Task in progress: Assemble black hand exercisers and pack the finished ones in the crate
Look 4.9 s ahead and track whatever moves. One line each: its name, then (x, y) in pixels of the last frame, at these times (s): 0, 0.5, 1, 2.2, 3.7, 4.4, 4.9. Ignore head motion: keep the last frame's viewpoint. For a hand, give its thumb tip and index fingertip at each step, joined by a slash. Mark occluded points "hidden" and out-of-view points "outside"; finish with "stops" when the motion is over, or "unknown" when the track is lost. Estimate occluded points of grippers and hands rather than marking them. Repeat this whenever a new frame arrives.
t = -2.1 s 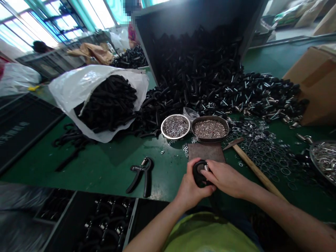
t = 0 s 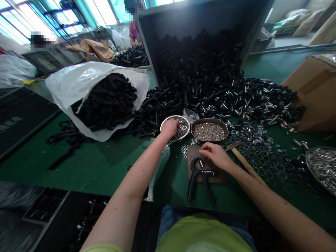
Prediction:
wooden-handled hammer: (247, 165) (247, 165) (234, 150) (233, 184) hidden (268, 172) (268, 172)
left hand: (178, 128)/(179, 128) (177, 131)/(175, 134) (198, 170)/(199, 172) (195, 180)/(200, 172) (187, 160)/(189, 157) (192, 117)/(193, 118) unknown
right hand: (201, 151)/(201, 153) (200, 156)/(200, 158) (226, 162)/(226, 155) (235, 188)/(226, 173) (187, 118)/(188, 119) (209, 138)/(207, 137) (209, 157)/(209, 158)

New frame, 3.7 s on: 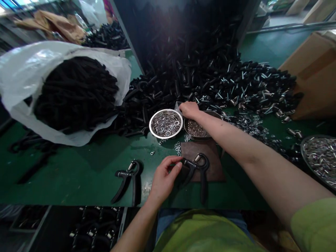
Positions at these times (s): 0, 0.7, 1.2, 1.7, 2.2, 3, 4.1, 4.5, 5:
wooden-handled hammer: hidden (270, 171) (270, 171) (270, 171) (270, 171) (266, 168) (251, 175) (251, 190) (245, 185)
left hand: (181, 164)/(183, 159) (185, 110)/(186, 111) unknown
right hand: (179, 112)/(181, 113) (205, 135)/(203, 134) (205, 156)/(205, 158) (202, 155)/(202, 156) (218, 155)/(214, 150) (247, 161)/(248, 155) (242, 168)/(231, 158) (234, 174)/(223, 159) (230, 173)/(221, 158)

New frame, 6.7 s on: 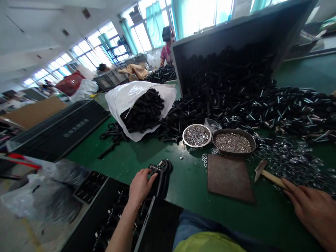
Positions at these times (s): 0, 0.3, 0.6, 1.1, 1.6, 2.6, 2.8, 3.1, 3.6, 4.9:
wooden-handled hammer: (281, 183) (278, 178) (281, 176) (325, 205) stops
black straight exerciser handle: hidden hidden hidden (195, 108) (180, 141) (199, 163) (212, 173) (214, 176) (218, 180) (221, 189)
small metal spring: hidden hidden hidden hidden hidden (252, 170) (236, 181) (233, 180) (238, 174) (226, 168)
left hand: (155, 172)/(152, 172) (182, 129)/(181, 128) (195, 114)/(194, 110) (200, 110)/(196, 108) (181, 139)/(178, 137) (209, 166)/(207, 163) (230, 180)/(227, 176) (230, 183)/(229, 179) (230, 183)/(229, 182) (222, 171)/(231, 182)
right hand: (291, 198)/(282, 180) (280, 188)/(273, 178) (282, 189)/(276, 180) (285, 157)/(276, 154) unknown

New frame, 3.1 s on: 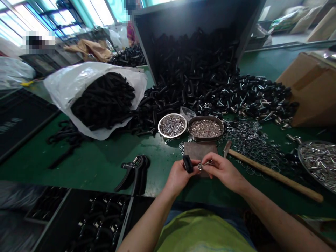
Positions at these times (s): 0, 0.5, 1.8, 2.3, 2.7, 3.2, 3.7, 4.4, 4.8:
black straight exerciser handle: (188, 164) (193, 167) (194, 174) (202, 171) (198, 174) (189, 168) (187, 184) (188, 203) (192, 178)
small metal spring: (204, 165) (208, 158) (199, 154) (203, 161) (205, 157) (185, 151) (181, 162) (181, 177) (192, 160)
adjusting screw with black knob: hidden hidden hidden hidden (238, 113) (222, 131) (197, 173) (200, 194) (198, 178)
left hand: (202, 167)/(202, 164) (203, 167)/(202, 166) (195, 158)/(203, 166) (208, 164)/(208, 172) (201, 159)/(206, 170) (187, 154)/(190, 159) (184, 167)/(187, 170) (186, 184)/(188, 187) (203, 181)/(188, 169)
right hand: (203, 166)/(203, 165) (207, 160)/(205, 155) (217, 148)/(215, 149) (206, 164)/(202, 166) (240, 117)/(233, 117) (225, 133)/(221, 128) (195, 170)/(196, 173) (198, 198)/(193, 187) (198, 171)/(194, 177)

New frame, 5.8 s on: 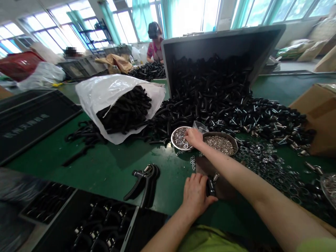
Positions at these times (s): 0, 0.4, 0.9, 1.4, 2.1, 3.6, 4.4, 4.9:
wooden-handled hammer: (280, 197) (280, 197) (280, 197) (280, 197) (280, 197) (280, 197) (250, 185) (249, 193)
black straight exerciser handle: (210, 188) (210, 186) (210, 187) (210, 185) (204, 180) (212, 187) stops
adjusting screw with black knob: (212, 193) (212, 191) (213, 191) (213, 191) (210, 183) hidden (215, 190) (213, 190)
left hand: (217, 201)/(209, 179) (215, 198)/(208, 179) (214, 196)/(208, 179) (216, 199)/(213, 176) (214, 188)/(205, 172) (218, 198)/(215, 178) (216, 198)/(210, 179) (217, 198)/(210, 180)
right hand: (185, 136)/(186, 136) (208, 167)/(205, 168) (210, 181)/(207, 181) (199, 129)/(198, 129) (203, 128)/(202, 128) (226, 180)/(218, 177) (251, 192)/(238, 179) (246, 193)/(236, 180)

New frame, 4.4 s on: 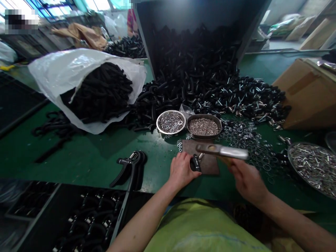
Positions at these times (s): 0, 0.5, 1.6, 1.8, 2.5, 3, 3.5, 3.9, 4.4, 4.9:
wooden-handled hammer: (228, 160) (227, 167) (257, 172) stops
black straight exerciser handle: (195, 165) (195, 164) (213, 175) (212, 175) (202, 177) (200, 177) (202, 190) (200, 176) stops
black hooked exerciser handle: hidden hidden (149, 106) (141, 109) (183, 162) (185, 163) (187, 174) (192, 166) (187, 168) (187, 168)
small metal spring: (201, 156) hidden (206, 151) (207, 151) (196, 154) (194, 155) (199, 161) (200, 160) (196, 155) (196, 155)
adjusting screw with black knob: (198, 168) (197, 168) hidden hidden (212, 166) (205, 165) stops
left hand: (200, 175)/(194, 159) (200, 174)/(194, 160) (155, 107)/(153, 104) (143, 106)/(146, 104) (207, 173)/(194, 161) (202, 170)/(184, 144) (205, 183)/(190, 156) (205, 175)/(195, 153) (172, 139)/(172, 137) (172, 121)/(173, 120)
right hand: (228, 165)/(218, 155) (225, 167)/(217, 157) (207, 157)/(206, 159) (207, 156)/(207, 159) (201, 160)/(197, 163) (208, 161)/(203, 162) (194, 166)/(197, 171) (197, 162)/(200, 165) (176, 120)/(174, 122) (178, 116)/(176, 117)

